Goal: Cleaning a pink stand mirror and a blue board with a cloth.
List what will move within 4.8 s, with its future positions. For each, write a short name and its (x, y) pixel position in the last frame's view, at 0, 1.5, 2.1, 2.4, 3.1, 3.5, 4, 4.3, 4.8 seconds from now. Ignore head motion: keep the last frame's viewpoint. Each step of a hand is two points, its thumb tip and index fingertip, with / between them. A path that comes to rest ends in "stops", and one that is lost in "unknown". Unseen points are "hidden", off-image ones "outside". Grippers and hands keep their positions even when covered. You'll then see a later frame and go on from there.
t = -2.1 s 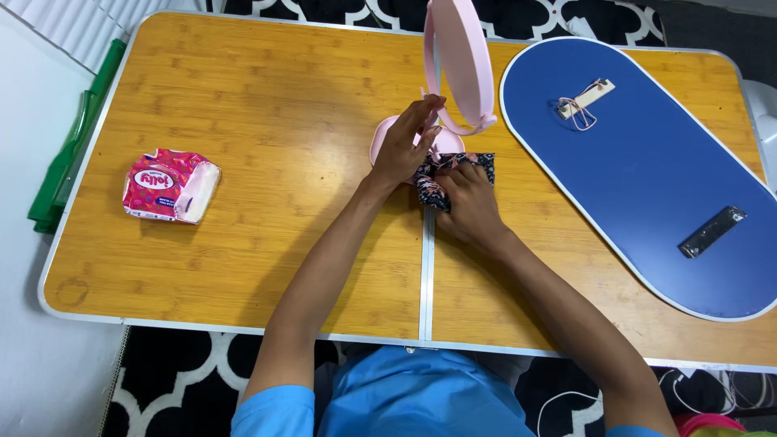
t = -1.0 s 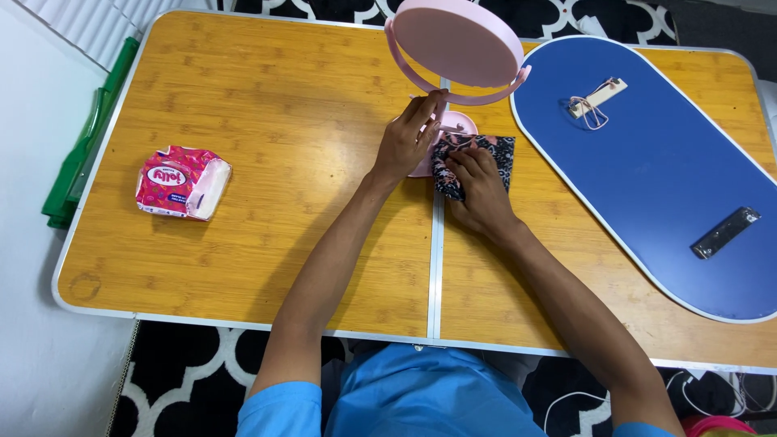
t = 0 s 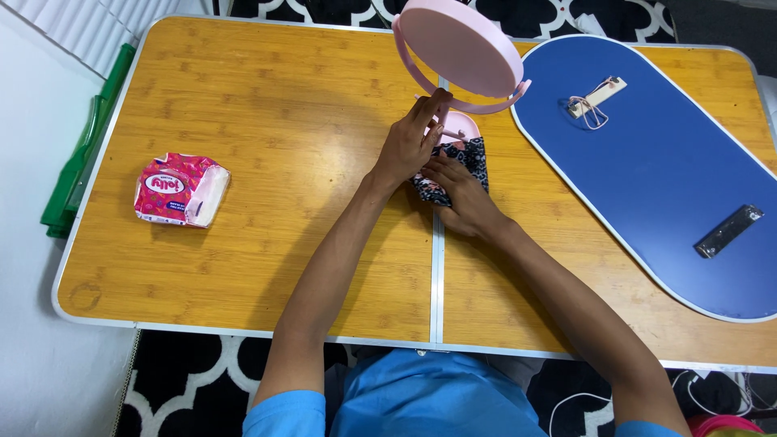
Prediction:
pink stand mirror: (456, 78) (454, 79) (456, 82) (454, 81) (455, 87) (453, 89) (458, 89) (461, 91) (449, 101)
black floral cloth: (453, 168) (470, 165) (461, 169) (488, 155) (483, 160) (478, 169) (477, 172) stops
left hand: (443, 124)/(445, 88) (443, 140)/(448, 94) (437, 138)/(447, 95) (435, 137)/(446, 97) (439, 141)/(448, 96) (445, 143)/(446, 100) (447, 145)/(450, 102) (450, 151)/(449, 98) (461, 136)/(449, 108)
right hand: (435, 205)/(422, 169) (484, 205)/(462, 172) (471, 210)/(455, 179) (499, 184)/(493, 158) (454, 197)/(455, 161) (459, 205)/(452, 167) (469, 211)/(452, 177) (457, 211)/(452, 169) (460, 215)/(451, 173)

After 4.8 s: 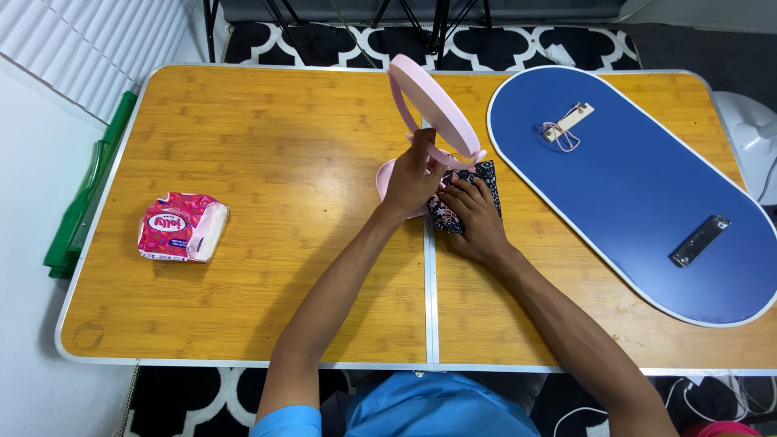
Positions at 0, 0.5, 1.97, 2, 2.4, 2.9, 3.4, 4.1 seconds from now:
pink stand mirror: (433, 125) (434, 137) (432, 131) (433, 130) (428, 138) (437, 141) (430, 135) (418, 134)
black floral cloth: (465, 193) (477, 190) (462, 116) (464, 113) (460, 129) (466, 119) (461, 120) (454, 122)
left hand: (447, 157)/(433, 132) (458, 174)/(454, 144) (459, 163)/(452, 134) (459, 163)/(451, 133) (457, 168)/(451, 150) (464, 183)/(451, 135) (452, 168)/(446, 136) (445, 164)/(437, 156)
right hand: (451, 231)/(440, 192) (474, 201)/(466, 180) (458, 151)/(453, 132) (461, 146)/(451, 137) (452, 163)/(446, 144) (464, 138)/(455, 141) (462, 143)/(452, 149) (453, 145)/(446, 140)

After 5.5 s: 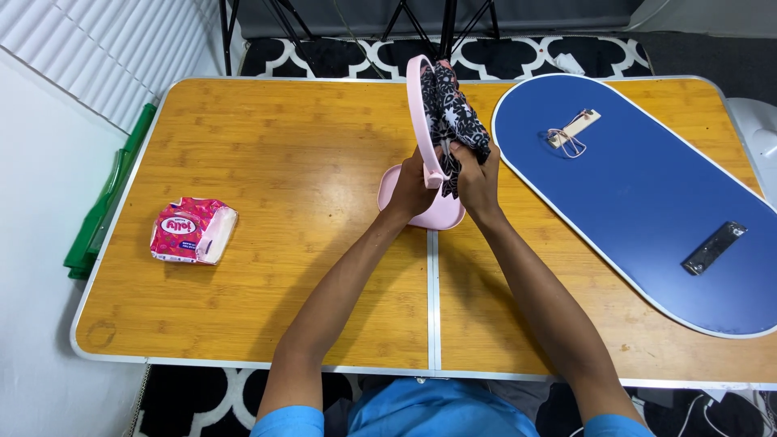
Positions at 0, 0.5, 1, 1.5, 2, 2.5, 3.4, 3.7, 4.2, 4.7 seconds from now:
black floral cloth: (456, 119) (450, 124) (453, 126) (452, 120) (450, 117) (449, 127) (443, 127) (449, 124) (449, 124) (447, 131)
right hand: (456, 144)/(449, 142) (440, 159)/(448, 111) (443, 164)/(453, 111) (450, 151)/(452, 109) (446, 147)/(449, 104) (439, 164)/(446, 119) (436, 164)/(436, 120) (448, 153)/(439, 149) (450, 153)/(443, 145) (445, 165)/(437, 150)

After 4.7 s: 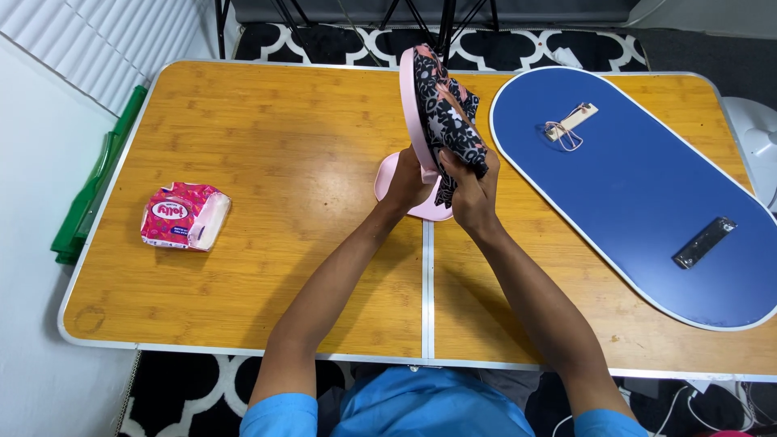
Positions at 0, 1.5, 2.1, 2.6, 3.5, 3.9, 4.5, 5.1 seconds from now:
left hand: (450, 156)/(450, 146) (450, 156)/(445, 148) (445, 154)/(445, 137) (451, 161)/(450, 144) (451, 156)/(440, 130) (449, 154)/(440, 130) (451, 156)/(441, 130) (449, 152)/(440, 124)
right hand: (446, 154)/(437, 139) (452, 139)/(443, 135) (454, 139)/(444, 132) (444, 156)/(447, 112) (456, 150)/(446, 145) (455, 145)/(448, 141) stops

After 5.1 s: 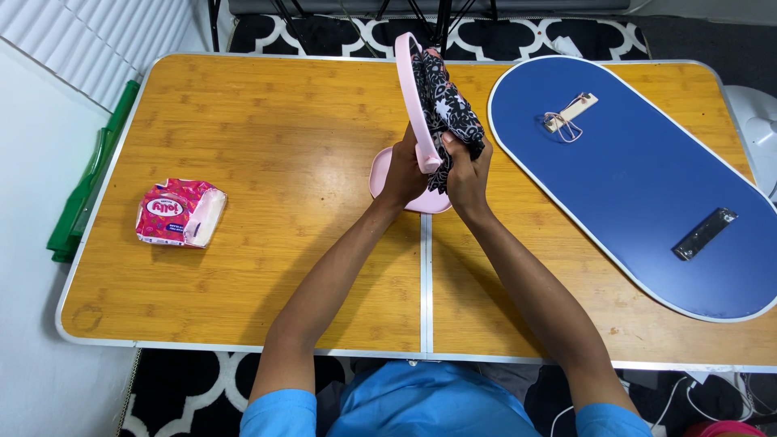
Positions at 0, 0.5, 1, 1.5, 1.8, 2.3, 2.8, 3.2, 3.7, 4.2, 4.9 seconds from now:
left hand: (444, 145)/(435, 117) (443, 145)/(435, 117) (448, 154)/(436, 117) (446, 151)/(439, 134) (445, 151)/(437, 124) (446, 152)/(438, 141) (442, 152)/(437, 124) (442, 151)/(435, 132) (443, 151)/(437, 132) (445, 149)/(436, 126) (445, 149)/(433, 122)
right hand: (450, 137)/(443, 132) (447, 137)/(436, 131) (447, 146)/(442, 130) (448, 155)/(440, 146) (458, 141)/(462, 128) (452, 147)/(446, 143) (451, 145)/(441, 140) (450, 143)/(441, 141) (452, 143)/(444, 138) (444, 143)/(435, 143) (449, 142)/(441, 143)

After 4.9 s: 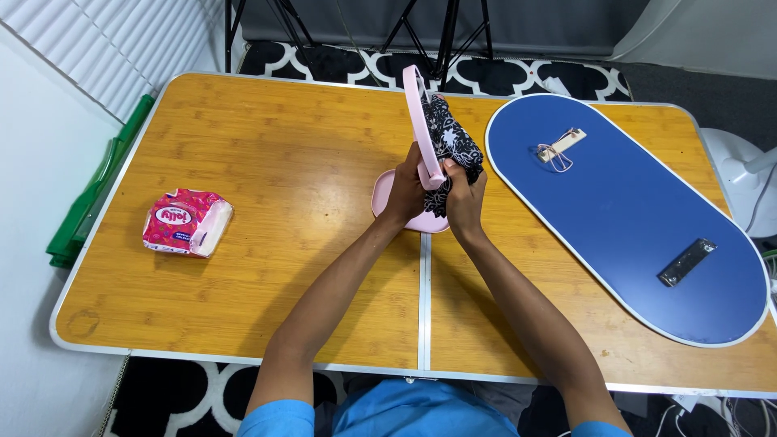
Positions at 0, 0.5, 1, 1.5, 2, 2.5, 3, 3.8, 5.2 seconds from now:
left hand: (445, 167)/(435, 142) (450, 175)/(439, 152) (433, 181)/(435, 141) (443, 165)/(435, 142) (444, 167)/(435, 140) (446, 168)/(432, 137) (444, 165)/(433, 138) (446, 166)/(435, 139) (448, 169)/(434, 137)
right hand: (450, 161)/(442, 162) (460, 152)/(463, 142) (446, 171)/(436, 169) (449, 161)/(439, 158) (449, 162)/(440, 158) (446, 166)/(438, 162) (448, 167)/(433, 162) (451, 161)/(442, 154) (449, 161)/(439, 157)

